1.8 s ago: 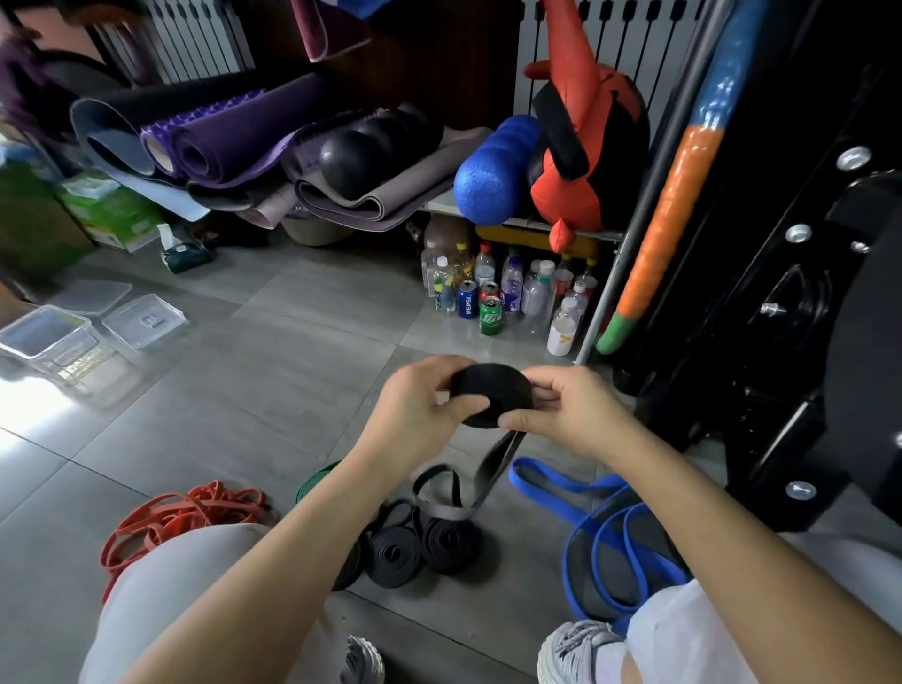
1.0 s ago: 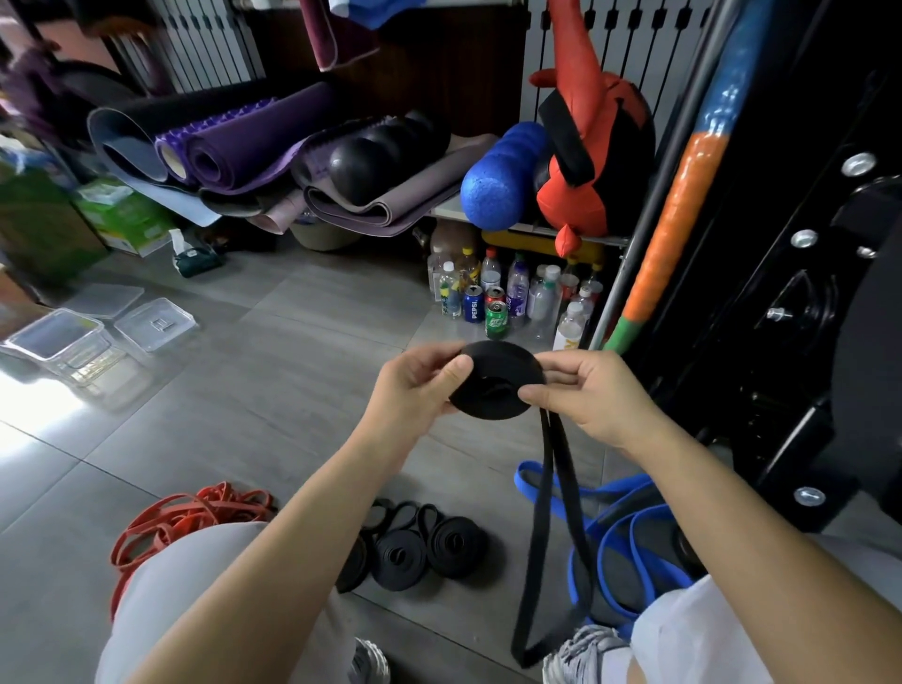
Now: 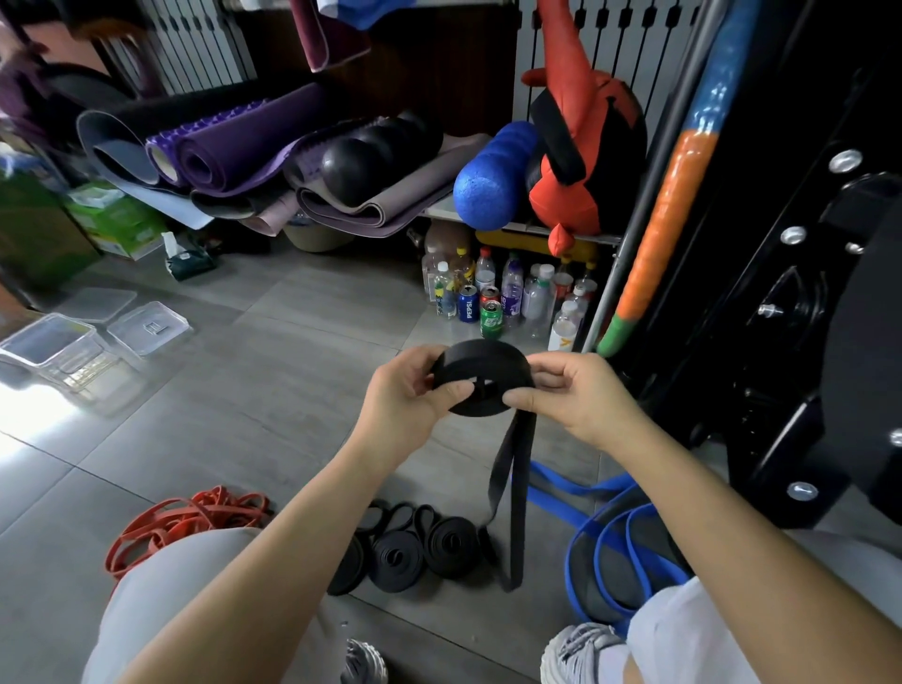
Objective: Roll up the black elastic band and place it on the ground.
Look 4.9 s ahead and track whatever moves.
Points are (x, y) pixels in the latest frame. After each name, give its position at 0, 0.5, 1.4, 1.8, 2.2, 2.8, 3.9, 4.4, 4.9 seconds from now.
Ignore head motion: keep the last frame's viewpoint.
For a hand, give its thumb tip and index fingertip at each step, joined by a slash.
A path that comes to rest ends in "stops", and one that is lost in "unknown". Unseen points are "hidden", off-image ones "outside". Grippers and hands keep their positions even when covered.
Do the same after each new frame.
black elastic band: (482, 378) (490, 378) (474, 403) (469, 351) (482, 368) (479, 411) (468, 382) stops
left hand: (467, 388)/(466, 361) (479, 394)/(466, 359) (460, 407)/(468, 379) (439, 364)/(445, 341) (464, 383)/(462, 364) (471, 405)/(465, 370) (446, 379)/(452, 347) (450, 378)/(457, 345) (449, 377)/(447, 348)
right hand: (502, 404)/(500, 370) (505, 395)/(505, 361) (495, 429)/(489, 389) (507, 395)/(502, 359) (506, 388)/(504, 359) (500, 430)/(493, 396) (521, 391)/(508, 356) (519, 386)/(510, 370) (511, 397)/(507, 365)

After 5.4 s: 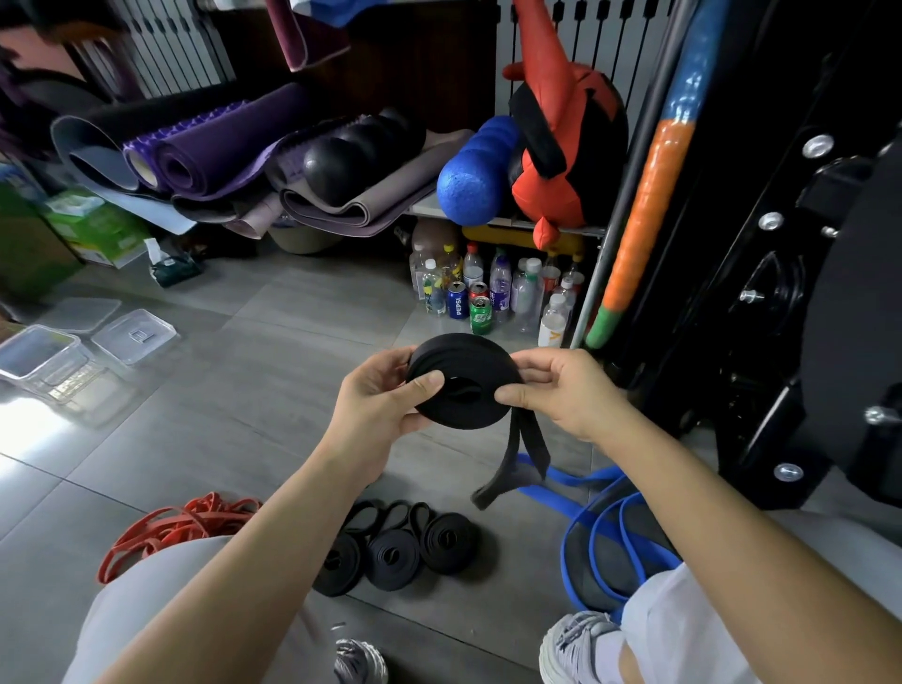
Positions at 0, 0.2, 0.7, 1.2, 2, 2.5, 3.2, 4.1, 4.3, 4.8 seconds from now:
black elastic band: (462, 381) (472, 384) (470, 407) (479, 414) (431, 342) (384, 329) (433, 394) (455, 406) (457, 409) (464, 457)
left hand: (442, 381)/(437, 355) (441, 376)/(447, 361) (462, 411)/(448, 366) (462, 409)/(473, 359) (414, 354)/(393, 322) (363, 337)/(338, 310) (415, 399)/(410, 360) (414, 373)/(433, 370) (416, 380)/(433, 382) (455, 456)/(457, 423)
right hand: (492, 398)/(489, 365) (500, 395)/(493, 367) (491, 417)/(488, 390) (484, 419)/(480, 385) (504, 420)/(488, 389) (526, 419)/(535, 414) (476, 414)/(479, 369) (489, 414)/(482, 382) (486, 416)/(481, 385) (472, 460)/(459, 435)

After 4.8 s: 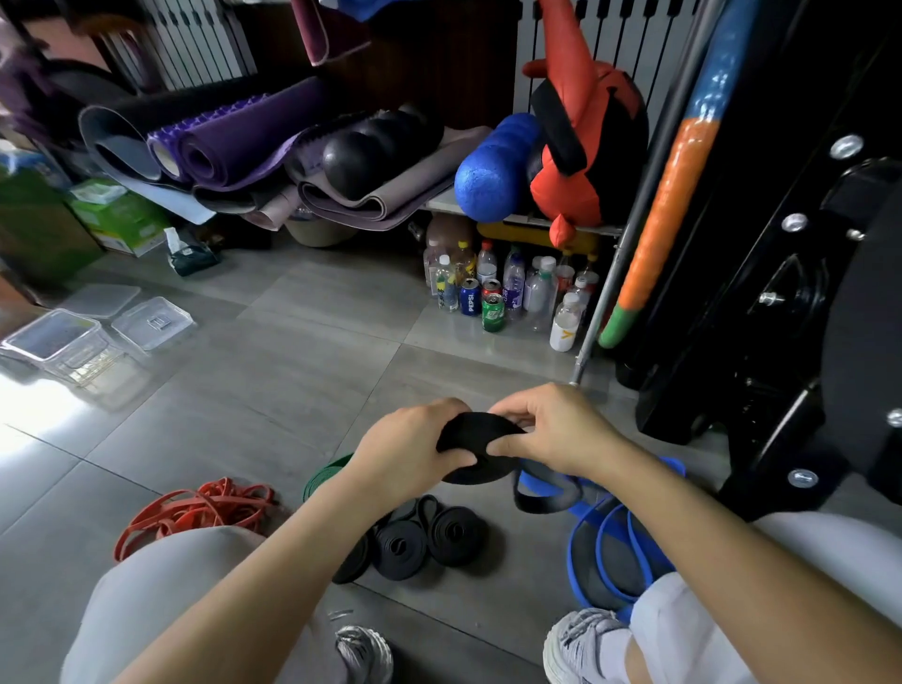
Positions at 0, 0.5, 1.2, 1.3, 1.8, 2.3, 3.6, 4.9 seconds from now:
black elastic band: (479, 447) (466, 396) (475, 404) (483, 431) (465, 413) (451, 384) (491, 442) (495, 538)
left hand: (470, 445)/(472, 413) (445, 396)/(441, 375) (461, 419)/(442, 348) (470, 438)/(475, 376) (454, 412)/(448, 382) (438, 385)/(425, 360) (411, 428)/(399, 440) (492, 518)/(503, 490)
right hand: (487, 450)/(474, 425) (507, 420)/(498, 381) (501, 421)/(494, 392) (495, 440)/(489, 419) (497, 425)/(493, 396) (501, 391)/(499, 345) (478, 430)/(504, 424) (515, 500)/(521, 487)

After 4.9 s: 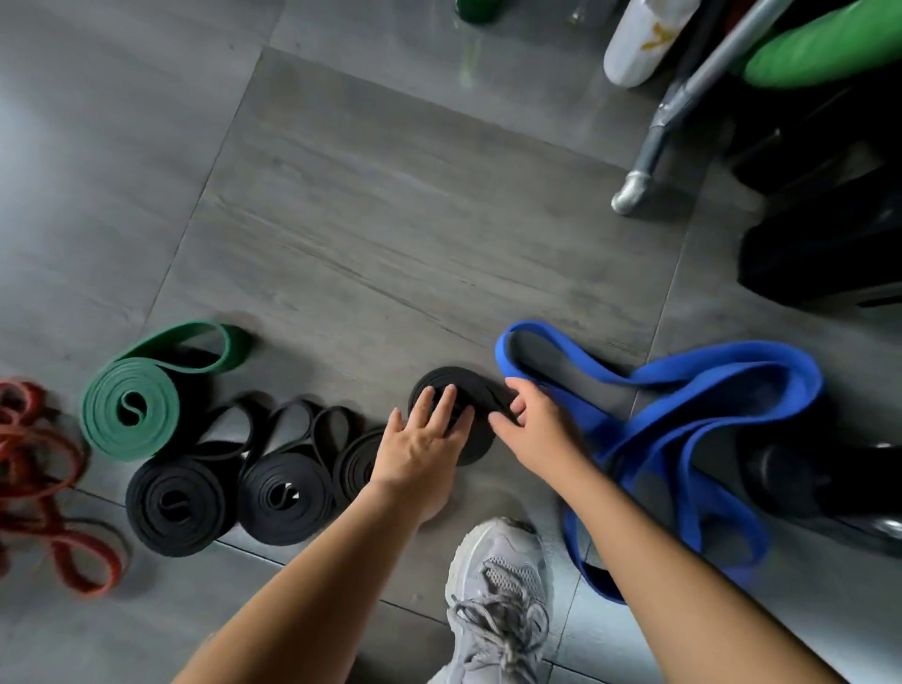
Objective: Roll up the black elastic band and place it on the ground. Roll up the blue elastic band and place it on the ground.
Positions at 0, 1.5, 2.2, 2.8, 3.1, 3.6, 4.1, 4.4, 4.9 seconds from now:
black elastic band: (457, 412) hidden outside stops
blue elastic band: (669, 420) outside hidden hidden hidden hidden hidden hidden hidden
left hand: (449, 449)/(471, 396) outside/(812, 508) unknown

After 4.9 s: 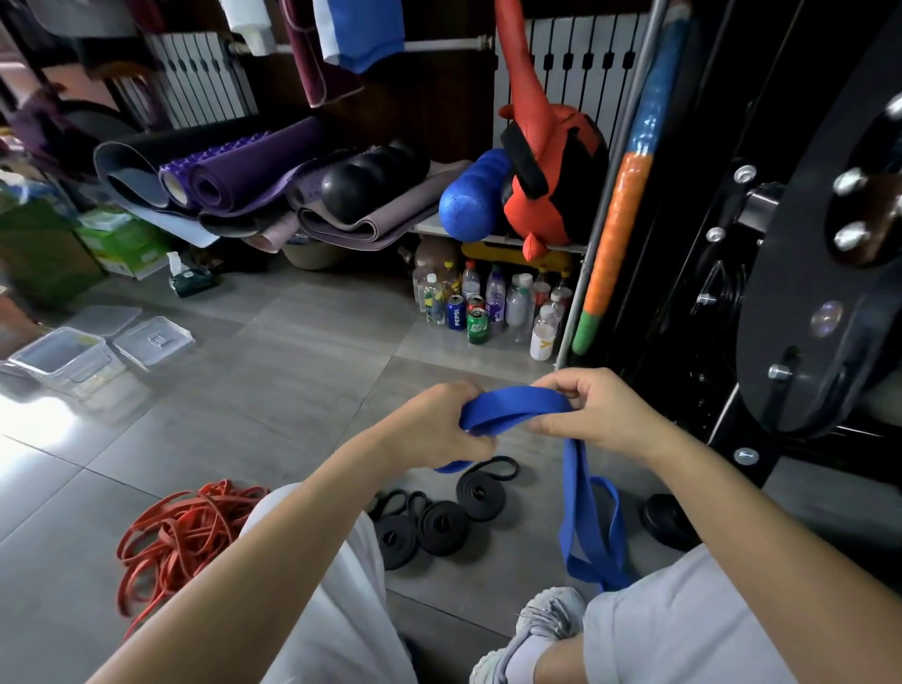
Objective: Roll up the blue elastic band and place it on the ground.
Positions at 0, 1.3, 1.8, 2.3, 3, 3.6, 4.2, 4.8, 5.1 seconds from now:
blue elastic band: (521, 406) (518, 406) (506, 391) (499, 417) (490, 417) (486, 418) (493, 437) (495, 453) (489, 416)
left hand: (489, 437)/(485, 423) (517, 420)/(509, 395) (480, 406)/(482, 378) (488, 427)/(492, 403) (477, 431)/(477, 396) (473, 435)/(473, 396) (483, 457)/(476, 424) (491, 473)/(498, 424) (487, 432)/(489, 393)
right hand: (523, 426)/(520, 401) (502, 438)/(501, 416) (515, 428)/(509, 397) (498, 449)/(497, 411) (498, 449)/(495, 407) (493, 449)/(490, 410) (489, 470)/(483, 426) (487, 480)/(486, 459) (489, 454)/(484, 422)

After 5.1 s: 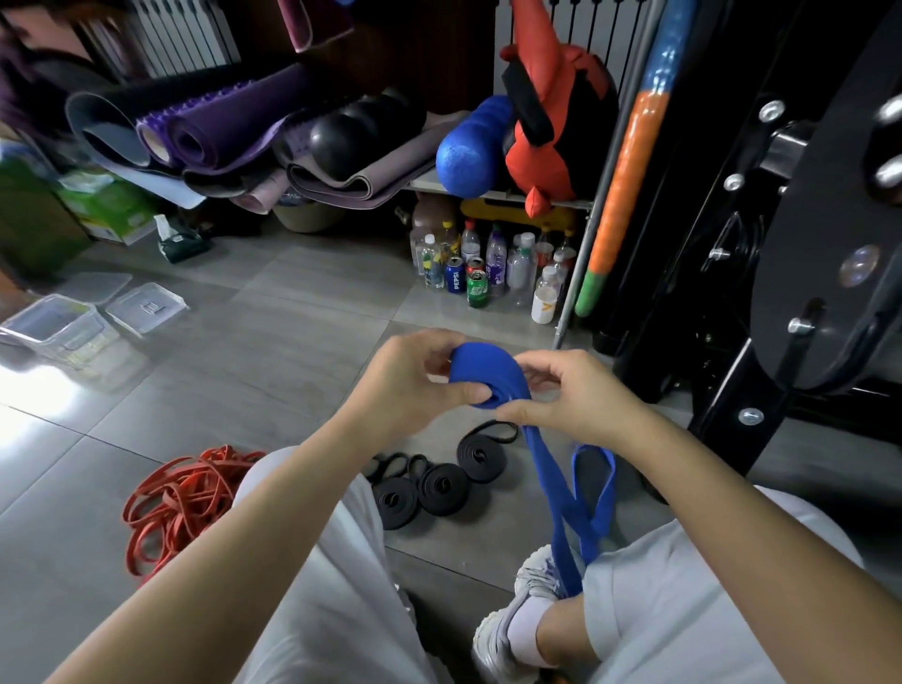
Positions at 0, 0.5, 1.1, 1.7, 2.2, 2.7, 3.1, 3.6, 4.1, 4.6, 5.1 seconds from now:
blue elastic band: (489, 377) (485, 303) (471, 374) (446, 367) (448, 385) (453, 369) (453, 409) (456, 410) (449, 372) (455, 412) (451, 355)
left hand: (486, 393)/(488, 352) (478, 317)/(478, 293) (474, 385)/(471, 349) (443, 383)/(436, 353) (437, 399)/(439, 364) (441, 386)/(440, 349) (446, 420)/(455, 387) (457, 431)/(461, 385) (438, 387)/(436, 349) (455, 428)/(455, 378) (439, 369)/(435, 325)
right hand: (489, 415)/(484, 382) (496, 337)/(491, 296) (474, 399)/(461, 366) (449, 399)/(447, 350) (446, 410)/(441, 363) (465, 400)/(459, 354) (452, 435)/(442, 404) (455, 439)/(449, 402) (463, 396)/(461, 355) (457, 432)/(452, 386) (481, 398)/(471, 344)

